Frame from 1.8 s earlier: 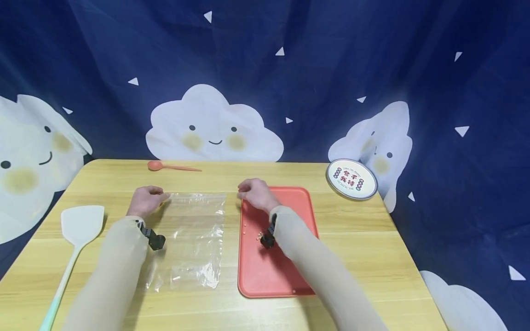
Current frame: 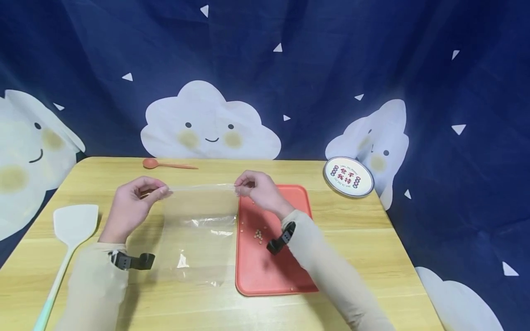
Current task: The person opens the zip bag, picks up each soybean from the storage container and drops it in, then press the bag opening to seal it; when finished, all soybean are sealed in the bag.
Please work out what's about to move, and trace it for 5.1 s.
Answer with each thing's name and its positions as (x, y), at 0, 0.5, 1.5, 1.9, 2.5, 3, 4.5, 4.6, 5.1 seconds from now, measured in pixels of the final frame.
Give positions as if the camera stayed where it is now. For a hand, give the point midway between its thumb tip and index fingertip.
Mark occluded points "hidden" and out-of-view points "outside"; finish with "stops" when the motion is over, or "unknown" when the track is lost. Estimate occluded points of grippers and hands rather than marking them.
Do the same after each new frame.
clear plastic zip bag: (199, 234) (212, 250) (221, 260) (224, 262) (226, 262) (226, 262) (226, 265) (226, 264) (228, 248)
left hand: (163, 189) (180, 200) (201, 201) (225, 217) (224, 218) (226, 221) (230, 227) (230, 227) (232, 232)
right hand: (234, 190) (253, 203) (242, 219) (239, 217) (240, 222) (242, 224) (241, 221) (239, 220) (245, 205)

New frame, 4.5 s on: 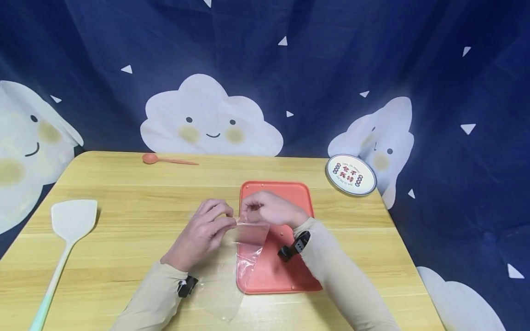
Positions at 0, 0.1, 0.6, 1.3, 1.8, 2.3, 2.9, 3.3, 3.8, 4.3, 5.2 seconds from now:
clear plastic zip bag: (228, 264) (228, 263) (230, 247) (235, 232) (231, 230) (229, 232) (218, 235) (216, 235) (196, 233) (194, 237) (193, 238)
left hand: (232, 226) (232, 226) (234, 232) (233, 236) (231, 235) (229, 230) (190, 203) (188, 205) (159, 192) (159, 209) (164, 220)
right hand: (243, 220) (241, 218) (248, 203) (250, 188) (256, 185) (246, 187) (241, 193) (239, 195) (258, 197) (275, 225) (280, 233)

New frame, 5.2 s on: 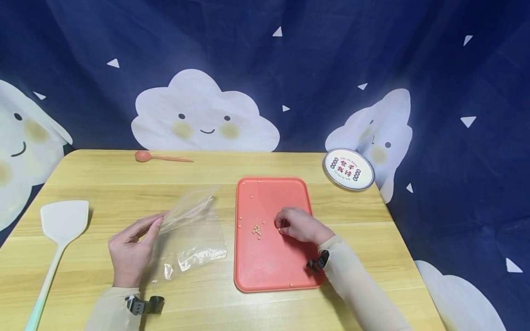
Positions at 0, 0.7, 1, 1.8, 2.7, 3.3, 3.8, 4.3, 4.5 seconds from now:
soybean: (279, 230) (253, 203) (217, 197) hidden hidden hidden hidden hidden hidden
soybean: (263, 222) (263, 222) (263, 222) (263, 222) (263, 222) (262, 220) (224, 199) (189, 208) hidden
right hand: (278, 231) (251, 205) (214, 199) (198, 202) (258, 224) (259, 220) (222, 200) (186, 209) (194, 206)

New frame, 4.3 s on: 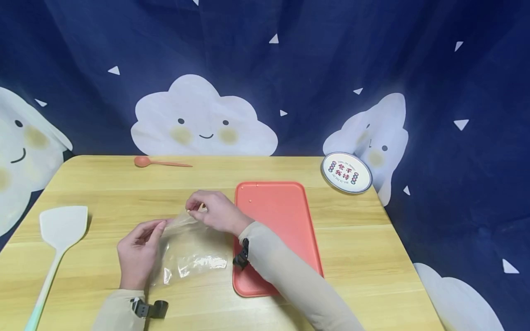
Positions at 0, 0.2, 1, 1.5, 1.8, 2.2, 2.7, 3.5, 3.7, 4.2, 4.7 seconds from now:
soybean: (250, 200) (250, 200) (250, 200) (249, 199) (250, 198) (231, 192) (194, 209) hidden hidden hidden hidden
right hand: (185, 213) (193, 210) (246, 201) (246, 201) (248, 200) (227, 193) (190, 210) (240, 212) (249, 224) (253, 230) (253, 230)

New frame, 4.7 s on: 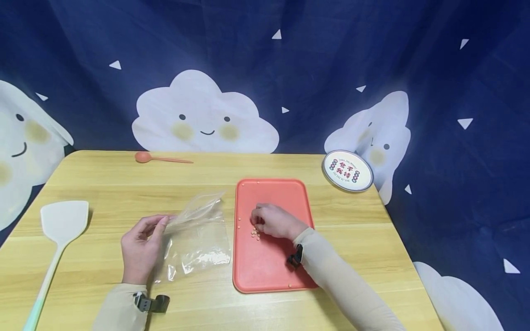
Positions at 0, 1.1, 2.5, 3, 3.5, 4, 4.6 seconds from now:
soybean: (254, 226) (200, 207) hidden hidden hidden hidden hidden
soybean: (290, 286) (290, 286) (290, 286) (290, 284) (285, 275) (265, 228) (228, 201)
right hand: (253, 227) (198, 207) (286, 283) (290, 285) (286, 277) (265, 230) (226, 203)

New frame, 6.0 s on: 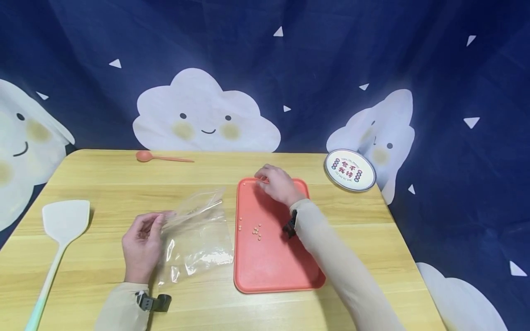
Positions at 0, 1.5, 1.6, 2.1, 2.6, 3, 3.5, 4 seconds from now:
soybean: (259, 181) (244, 181) (233, 187) (200, 204) hidden hidden hidden hidden
right hand: (254, 181) (240, 183) (231, 187) (197, 205) (210, 198) (237, 203) (238, 220) (239, 223)

